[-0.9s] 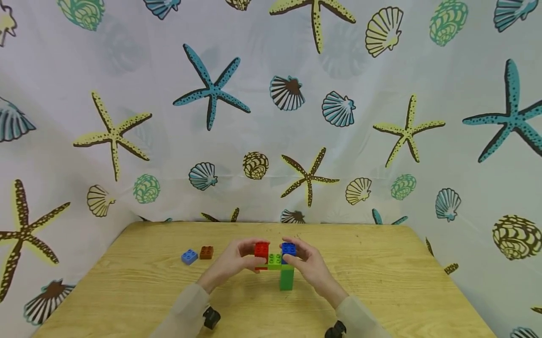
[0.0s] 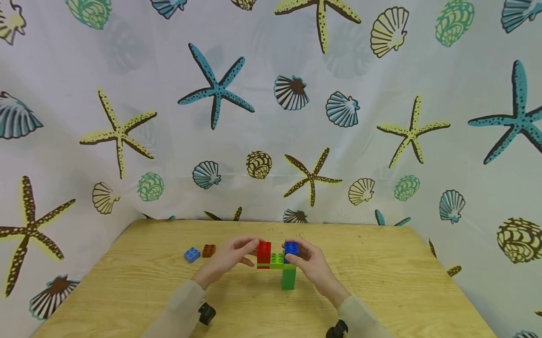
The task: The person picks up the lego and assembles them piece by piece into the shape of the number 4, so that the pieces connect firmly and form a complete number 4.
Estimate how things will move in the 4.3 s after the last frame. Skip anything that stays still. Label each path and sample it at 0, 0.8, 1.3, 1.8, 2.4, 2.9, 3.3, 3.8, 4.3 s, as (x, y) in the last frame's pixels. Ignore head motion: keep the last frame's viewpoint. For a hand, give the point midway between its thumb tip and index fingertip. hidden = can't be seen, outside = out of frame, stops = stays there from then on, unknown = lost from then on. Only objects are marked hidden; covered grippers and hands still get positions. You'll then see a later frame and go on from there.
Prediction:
brown lego brick: (208, 251) hidden hidden hidden hidden (215, 249) (224, 243) (237, 237) (246, 234)
left hand: (249, 234) (230, 229) (217, 232) (208, 236) (207, 241) (212, 240) (221, 233) (234, 229) (243, 227)

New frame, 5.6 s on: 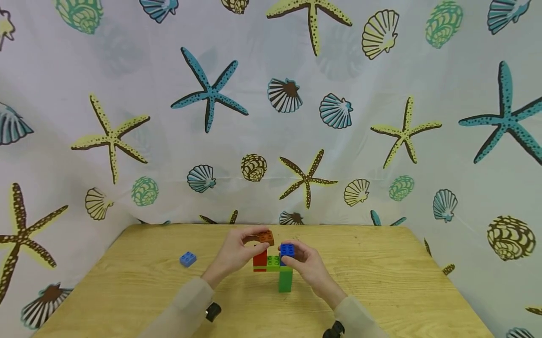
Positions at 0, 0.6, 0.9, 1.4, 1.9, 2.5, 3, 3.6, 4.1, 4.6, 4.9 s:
brown lego brick: (266, 238) (277, 240) (279, 240) (284, 243) stops
left hand: (256, 230) (266, 233) (268, 233) (271, 235) (273, 236) (274, 237) (274, 237) (273, 237) (264, 229) (248, 225) (241, 225)

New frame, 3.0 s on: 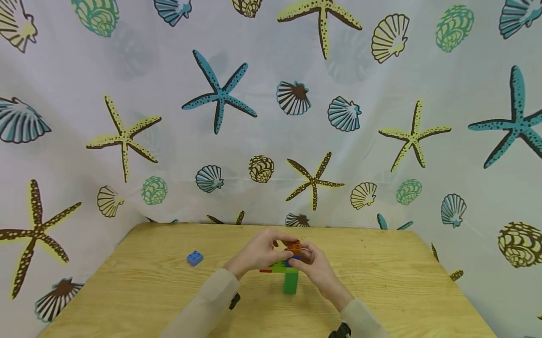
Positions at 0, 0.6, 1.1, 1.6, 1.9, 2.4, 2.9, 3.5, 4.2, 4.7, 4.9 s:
left hand: (281, 238) (280, 238) (271, 230) (255, 225) (248, 225) (235, 228) (225, 229) (212, 240) (197, 245) stops

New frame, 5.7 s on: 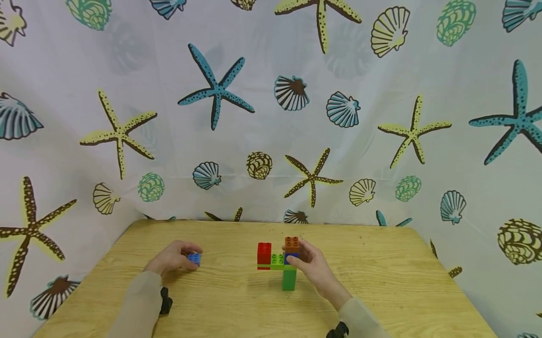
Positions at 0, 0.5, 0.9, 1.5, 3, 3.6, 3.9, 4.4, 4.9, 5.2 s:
light blue lego brick: (194, 258) (200, 251) (209, 248) (222, 241) (248, 239) (256, 236) (260, 239) (264, 241) stops
left hand: (194, 250) (200, 243) (208, 238) (219, 234) (243, 231) (247, 228) (250, 230) stops

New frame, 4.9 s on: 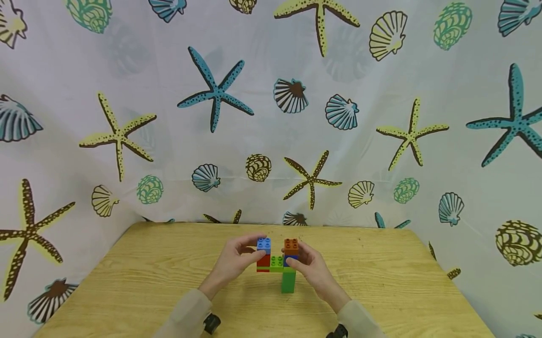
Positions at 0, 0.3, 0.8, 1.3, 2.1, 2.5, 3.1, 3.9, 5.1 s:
brown lego brick: (291, 245) (291, 245) (290, 246) (291, 245) (291, 246) (289, 245) (290, 239) (288, 231) (287, 248)
light blue lego brick: (263, 245) (265, 245) (265, 246) (265, 246) (263, 247) (262, 246) (263, 238) (264, 232) (266, 247)
right hand: (272, 240) (271, 240) (271, 240) (272, 240) (271, 241) (271, 247) (271, 242) (275, 236) (275, 252)

